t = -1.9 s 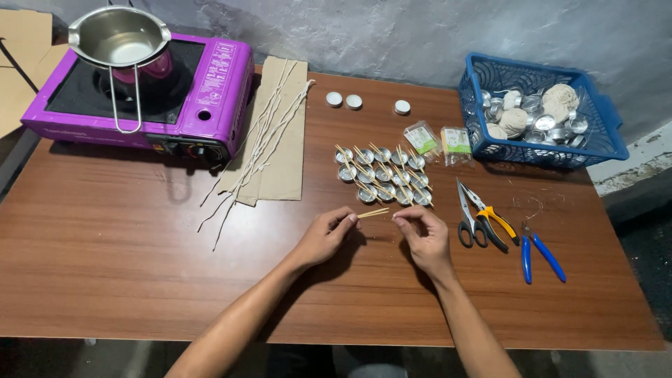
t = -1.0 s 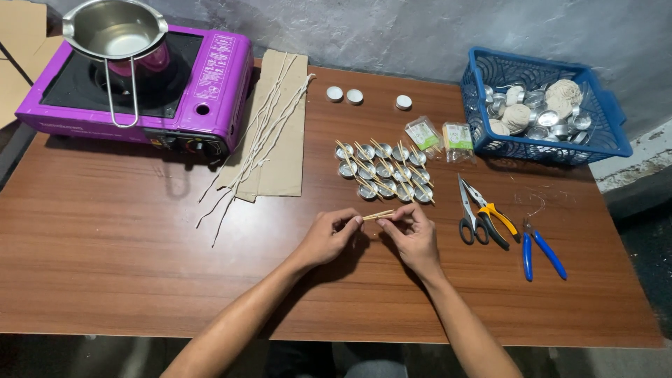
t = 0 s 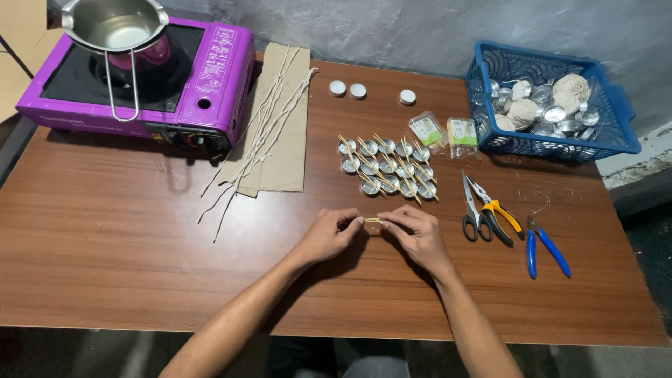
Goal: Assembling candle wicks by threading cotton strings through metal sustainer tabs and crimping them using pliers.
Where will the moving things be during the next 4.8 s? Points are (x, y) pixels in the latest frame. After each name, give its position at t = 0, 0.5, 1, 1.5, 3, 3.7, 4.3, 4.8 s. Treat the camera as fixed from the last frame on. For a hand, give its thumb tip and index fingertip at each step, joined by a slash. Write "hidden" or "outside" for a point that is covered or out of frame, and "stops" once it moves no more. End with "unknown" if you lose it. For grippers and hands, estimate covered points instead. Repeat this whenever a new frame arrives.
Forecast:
left hand: (361, 220)/(361, 232) (358, 223)/(361, 236) (361, 219)/(358, 236) (363, 233)/(371, 225) (366, 234)/(370, 227) (364, 229)/(363, 229) (364, 227)/(367, 227) (369, 226)/(372, 226)

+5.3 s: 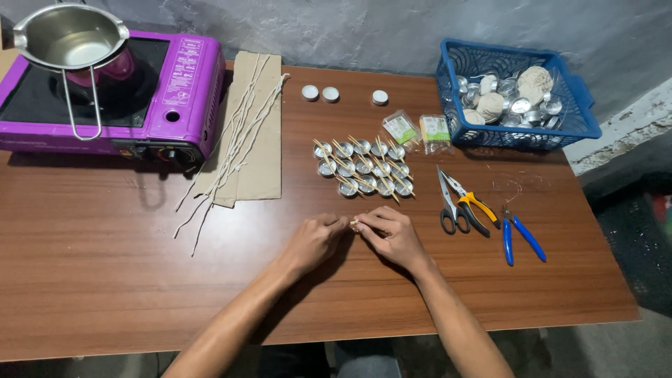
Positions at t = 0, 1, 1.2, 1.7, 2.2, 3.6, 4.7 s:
pair of wooden toothpicks with wick: (353, 223) (354, 214) (353, 212) (370, 218) (372, 218) (389, 224) (386, 225)
left hand: (344, 231)/(347, 232) (337, 229)/(343, 223) (337, 228)/(341, 223) (359, 231)/(366, 228) (362, 231)/(367, 228) (377, 237)/(379, 237) (373, 237)/(378, 236)
right hand: (358, 225)/(353, 219) (435, 179)/(431, 178) (458, 170)/(451, 170) (434, 200)/(429, 195) (434, 199)/(429, 201) (400, 227)/(393, 224) (391, 229)/(388, 222)

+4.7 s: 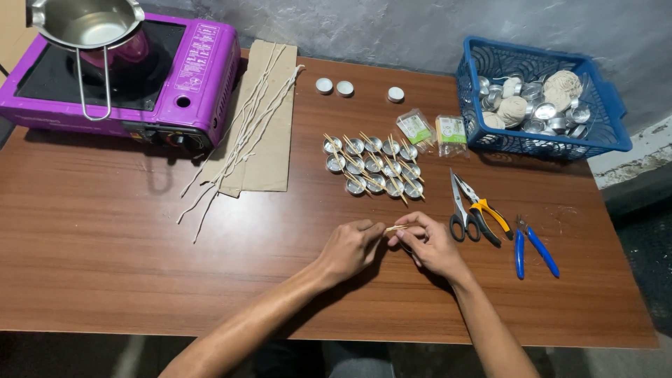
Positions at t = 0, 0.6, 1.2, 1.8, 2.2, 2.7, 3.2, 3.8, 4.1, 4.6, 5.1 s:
pair of wooden toothpicks with wick: (394, 228) (395, 228) (386, 228) (386, 236) (388, 235) (386, 236) (392, 257) (384, 248) (379, 239) (380, 233) (386, 227)
left hand: (379, 240)/(385, 239) (382, 237)/(388, 238) (374, 237)/(384, 238) (377, 237)/(382, 245) (377, 244)/(385, 243) (376, 243)/(386, 242) (377, 261)/(384, 266) (374, 252)/(380, 256) (372, 246)/(377, 250) (372, 236)/(377, 240) (379, 232)/(385, 234)
right hand: (399, 232)/(396, 225) (399, 230)/(396, 227) (390, 235)/(385, 220) (391, 238)/(385, 232) (393, 235)/(388, 231) (394, 237)/(389, 235) (395, 248)/(391, 251) (392, 241)/(396, 243) (386, 242)/(388, 240) (390, 241)/(387, 239) (406, 234)/(407, 219)

